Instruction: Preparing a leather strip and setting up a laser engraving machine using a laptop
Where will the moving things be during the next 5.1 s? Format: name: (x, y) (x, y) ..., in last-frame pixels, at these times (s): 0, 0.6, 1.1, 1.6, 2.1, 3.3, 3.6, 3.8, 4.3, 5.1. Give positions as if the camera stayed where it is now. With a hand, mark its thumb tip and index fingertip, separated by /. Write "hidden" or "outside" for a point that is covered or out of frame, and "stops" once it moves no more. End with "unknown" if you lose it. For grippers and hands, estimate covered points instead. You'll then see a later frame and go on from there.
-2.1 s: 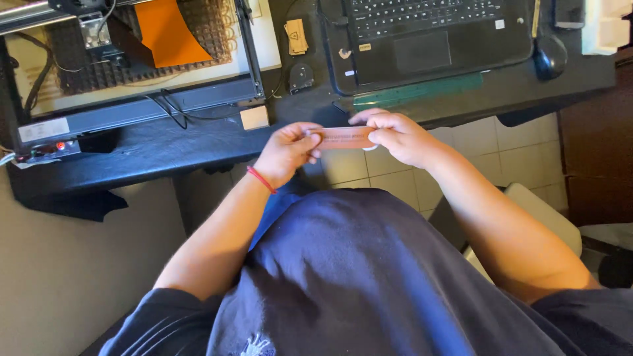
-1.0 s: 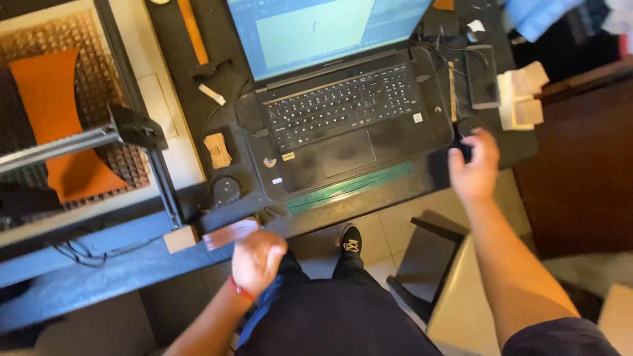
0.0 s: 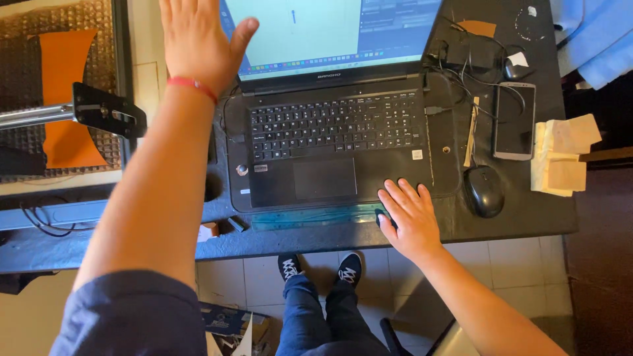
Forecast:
right hand: (381, 215)/(381, 194) (466, 195)/(481, 173) (473, 195)/(488, 177) (476, 196)/(491, 179) (473, 192)/(481, 179) (477, 195)/(482, 182) (477, 196)/(481, 182) (476, 196)/(484, 180) (475, 195)/(479, 182) (476, 196)/(479, 183)

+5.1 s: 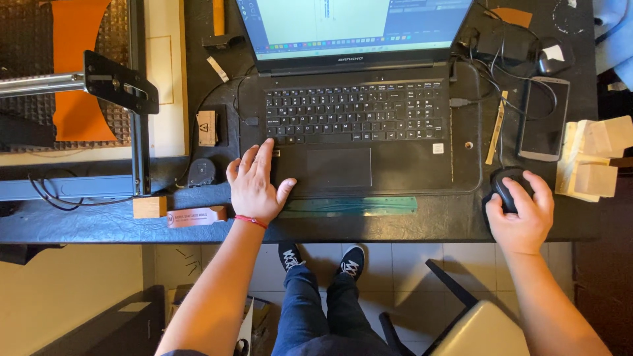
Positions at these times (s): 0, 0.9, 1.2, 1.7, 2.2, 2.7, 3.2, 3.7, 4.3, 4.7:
right hand: (502, 195)/(506, 182) (502, 195)/(505, 182) (501, 194)/(505, 181) (502, 194)/(505, 182) (502, 194)/(505, 181) (502, 194)/(505, 181) (502, 194)/(505, 181) (501, 195)/(514, 180) (502, 195)/(518, 179) (503, 194)/(520, 179)

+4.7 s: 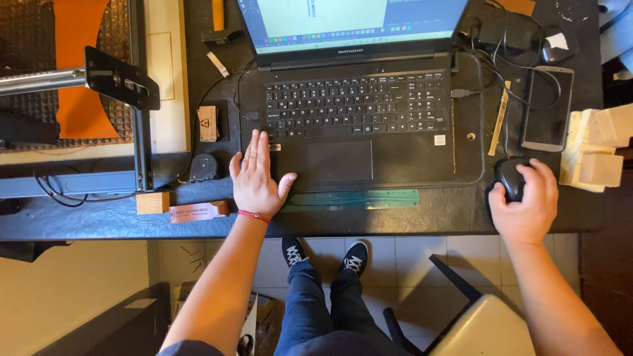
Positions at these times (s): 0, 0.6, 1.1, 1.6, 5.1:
left hand: (293, 175)/(263, 135) (301, 228)/(290, 191) (302, 225)/(289, 188) (302, 225)/(288, 186) (203, 256)/(202, 232)
right hand: (503, 186)/(520, 170) (505, 187)/(518, 166) (504, 186)/(511, 170) (510, 189)/(514, 172) (326, 162)/(325, 155)

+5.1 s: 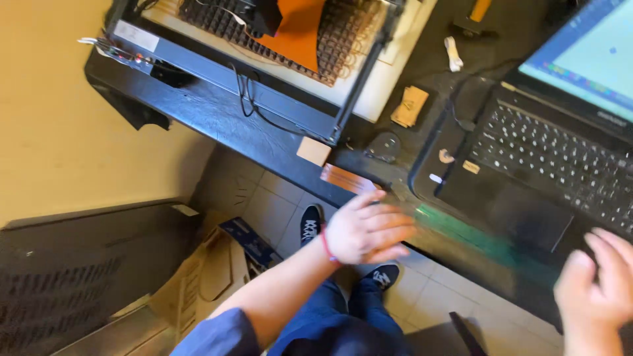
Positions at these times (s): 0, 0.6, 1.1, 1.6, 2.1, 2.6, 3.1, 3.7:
large orange leather piece: (296, 30) (309, 20) outside outside outside outside outside outside
left hand: (403, 250)/(414, 228) (316, 63)/(325, 66) (315, 53)/(322, 55) (312, 58)/(322, 59) (314, 58)/(323, 61) (310, 52)/(319, 53) (311, 54)/(319, 57) (317, 58)/(325, 59)
right hand: (576, 230)/(569, 220) outside outside outside outside outside outside outside

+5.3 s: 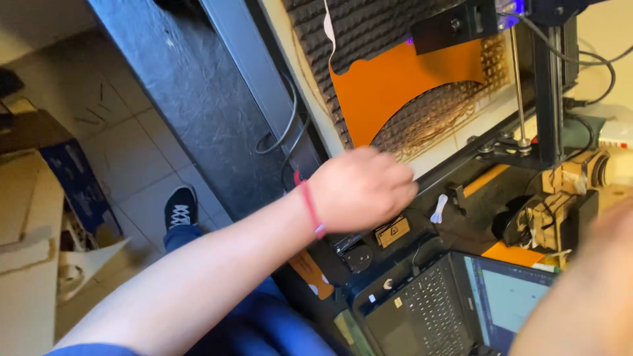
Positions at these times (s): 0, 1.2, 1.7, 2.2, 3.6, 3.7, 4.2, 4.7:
left hand: (404, 191)/(393, 195) (274, 285)/(267, 274) (318, 72)/(318, 77) (311, 38)/(342, 37) (283, 95)/(270, 96) (282, 95)/(266, 95) (280, 105)/(249, 93) (280, 99)/(246, 90)

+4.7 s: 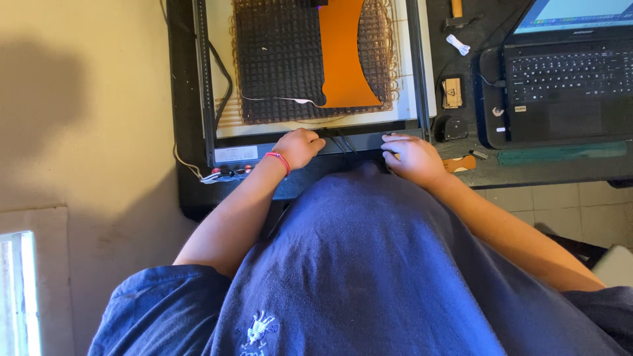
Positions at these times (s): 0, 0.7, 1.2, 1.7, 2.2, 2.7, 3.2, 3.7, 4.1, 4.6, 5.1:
right hand: (386, 153)/(383, 148) (349, 74)/(352, 42) (327, 20)/outside (329, 22)/outside (328, 23)/outside (331, 17)/outside (376, 33)/(376, 4) (368, 74)/(369, 48) (373, 73)/(367, 58) (372, 120)/(363, 109) (376, 157)/(368, 145)

